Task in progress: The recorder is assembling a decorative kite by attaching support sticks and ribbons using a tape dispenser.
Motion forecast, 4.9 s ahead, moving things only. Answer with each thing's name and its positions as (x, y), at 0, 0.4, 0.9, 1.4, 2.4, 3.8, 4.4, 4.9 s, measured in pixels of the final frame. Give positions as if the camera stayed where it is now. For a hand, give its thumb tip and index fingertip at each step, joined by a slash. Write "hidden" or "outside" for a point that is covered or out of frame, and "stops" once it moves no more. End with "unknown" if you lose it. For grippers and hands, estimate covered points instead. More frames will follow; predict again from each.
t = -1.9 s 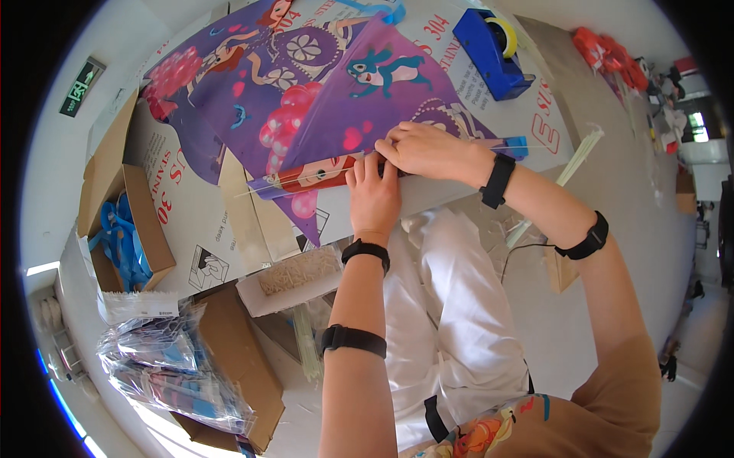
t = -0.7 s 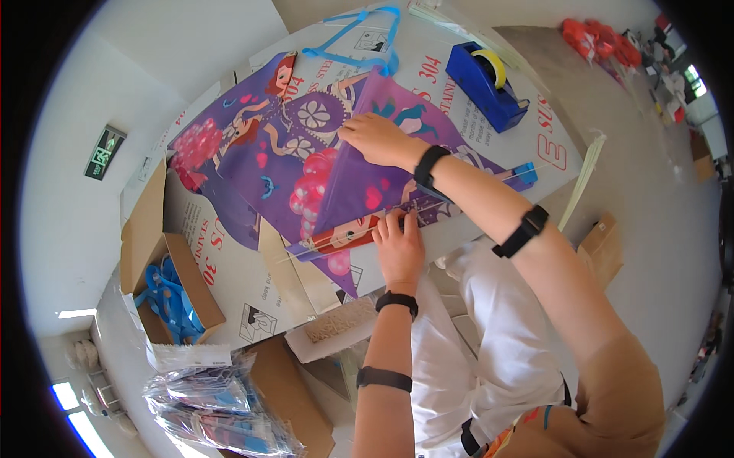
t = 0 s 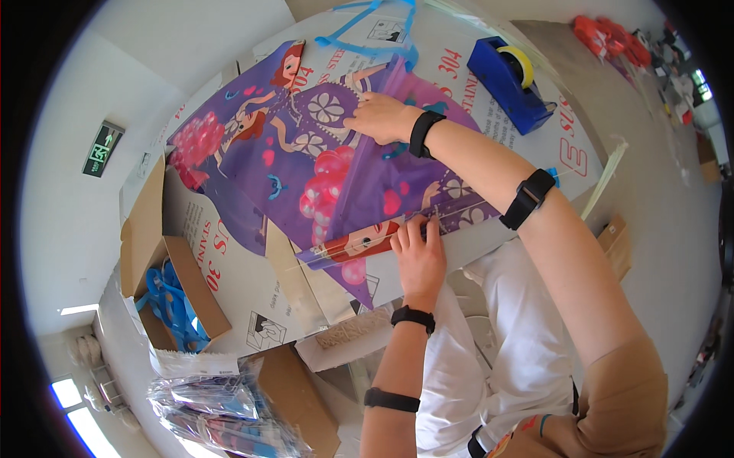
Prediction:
folded purple princess kite: (401, 189) (399, 184) (396, 184) (402, 186) (423, 189) (448, 185) stops
blue ribbon tail: (373, 32) (373, 32) (373, 32) (373, 32) (373, 32) (486, 127) (489, 122) (537, 141)
left hand: (435, 235)/(433, 218) (436, 234)/(433, 218) (436, 235)/(434, 218) (438, 235)/(435, 219) (432, 230)/(432, 214) (418, 224)/(425, 198) stops
right hand: (376, 129)/(358, 127) (379, 128)/(367, 128) (381, 125)/(360, 125) (386, 128)/(369, 128) (440, 161)/(434, 154) (497, 168)/(533, 138) (530, 133)/(535, 130) (589, 120)/(583, 117)

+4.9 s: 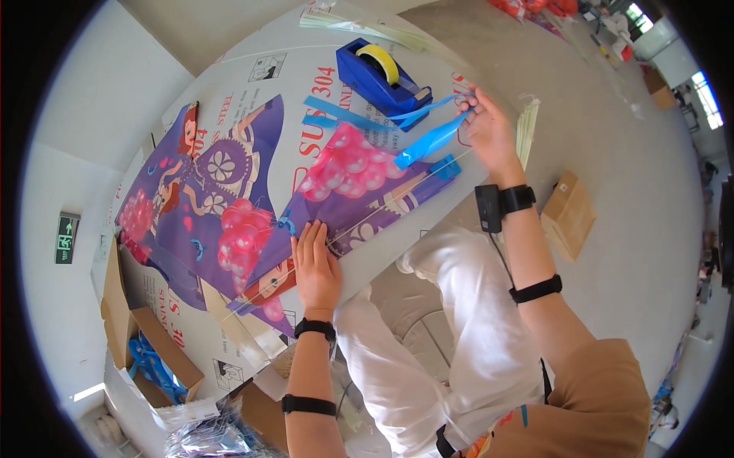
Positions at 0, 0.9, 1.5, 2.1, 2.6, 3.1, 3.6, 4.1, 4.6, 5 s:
blue ribbon tail: (427, 132) (433, 107) (435, 98) (430, 94) (429, 102) (425, 114) (428, 120) (431, 117) stops
right hand: (480, 89)/(473, 88) (466, 120)/(466, 116) (441, 146)/(438, 126) (418, 136)/(418, 132) (398, 133)/(412, 128) (424, 89)/(422, 88) (431, 112)/(433, 104) (447, 147)/(451, 131) (425, 152)/(423, 147) (420, 149)/(419, 148)

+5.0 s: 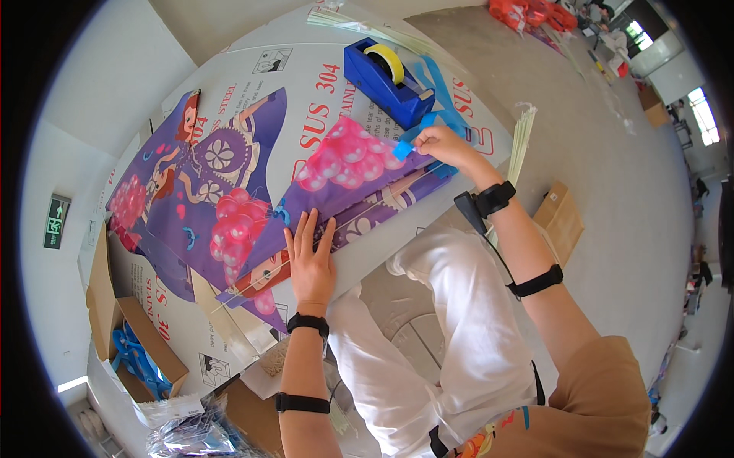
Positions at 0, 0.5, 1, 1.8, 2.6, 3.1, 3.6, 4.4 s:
folded purple princess kite: (342, 202) (343, 202) (343, 203) (340, 201) (340, 200) (340, 200) (303, 208) (343, 181)
blue ribbon tail: (434, 117) (433, 120) (435, 120) (433, 118) (436, 111) (447, 103) (369, 111) (327, 198)
left hand: (318, 249)/(332, 219) (318, 248)/(328, 217) (320, 244)/(327, 214) (319, 246)/(326, 215) (321, 245)/(327, 215) (322, 245)/(327, 216) (327, 241)/(312, 212) (262, 224)/(263, 221)
right hand: (417, 150)/(416, 149) (424, 159)/(422, 157) (433, 149)/(432, 147) (434, 128)/(433, 128) (433, 113)/(443, 114) (470, 71)/(462, 70) (272, 134)/(275, 122) (356, 156)/(354, 145)

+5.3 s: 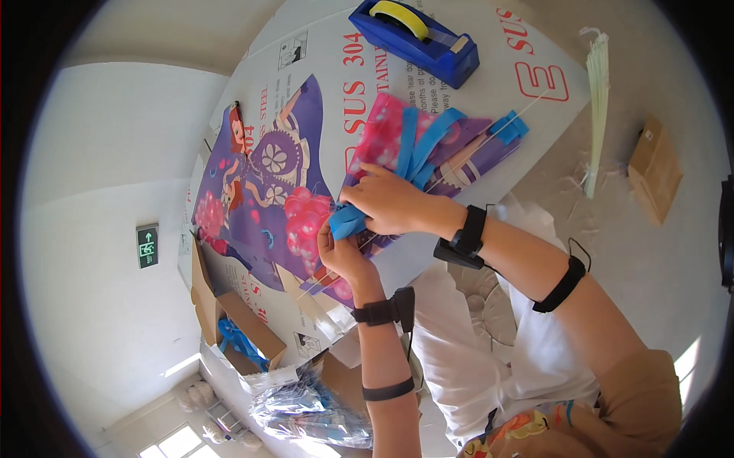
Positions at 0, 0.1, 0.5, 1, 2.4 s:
blue ribbon tail: (396, 172) (403, 163) (382, 195) (412, 168) (395, 173)
right hand: (368, 216)/(348, 203) (373, 209)/(351, 197) (397, 163)/(393, 152) (364, 235)/(336, 200) (463, 113)/(443, 93)

